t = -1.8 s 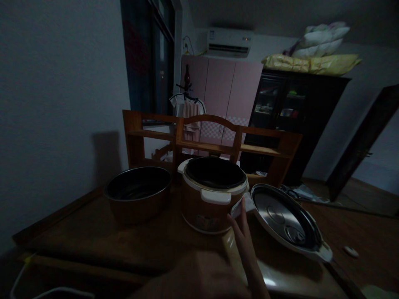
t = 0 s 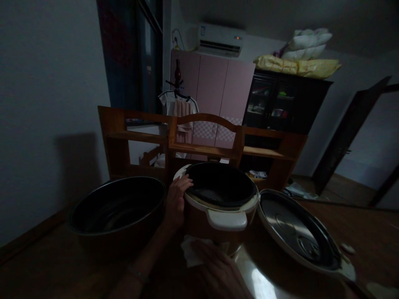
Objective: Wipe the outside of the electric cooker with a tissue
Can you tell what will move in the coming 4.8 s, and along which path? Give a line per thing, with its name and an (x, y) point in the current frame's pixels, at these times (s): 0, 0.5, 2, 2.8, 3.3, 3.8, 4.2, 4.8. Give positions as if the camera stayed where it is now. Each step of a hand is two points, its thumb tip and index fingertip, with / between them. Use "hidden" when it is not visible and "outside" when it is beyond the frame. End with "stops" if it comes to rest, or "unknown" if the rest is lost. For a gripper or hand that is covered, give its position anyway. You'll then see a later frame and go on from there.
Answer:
white tissue: (199, 251) (225, 244) (243, 236) hidden hidden (243, 235) (232, 239) (260, 234)
left hand: (182, 198)/(194, 185) (183, 201)/(194, 184) (183, 192)/(198, 187) (177, 188)/(195, 186) (173, 187)/(195, 185) (173, 193)/(194, 184) stops
right hand: (200, 271)/(194, 263) (212, 266)/(212, 241) (229, 251)/(239, 228) unknown

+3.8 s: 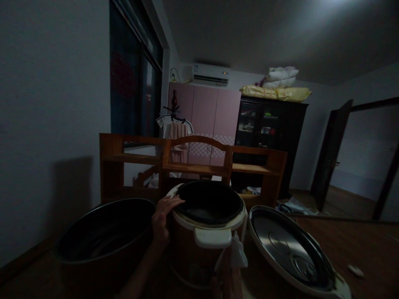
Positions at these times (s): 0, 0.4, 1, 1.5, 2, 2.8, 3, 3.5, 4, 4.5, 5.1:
white tissue: (233, 254) (222, 260) (247, 252) (240, 255) (239, 254) (202, 272) (218, 267) (213, 265) (233, 259) (214, 267) (214, 266)
right hand: (217, 271)/(231, 253) (204, 282)/(217, 261) (224, 274)/(242, 252) (223, 272)/(241, 252) (221, 265)/(236, 249) (170, 297)/(207, 262) (194, 280)/(222, 260) (190, 280)/(217, 256) (212, 269)/(234, 252) (195, 284)/(216, 257) (191, 284)/(219, 254)

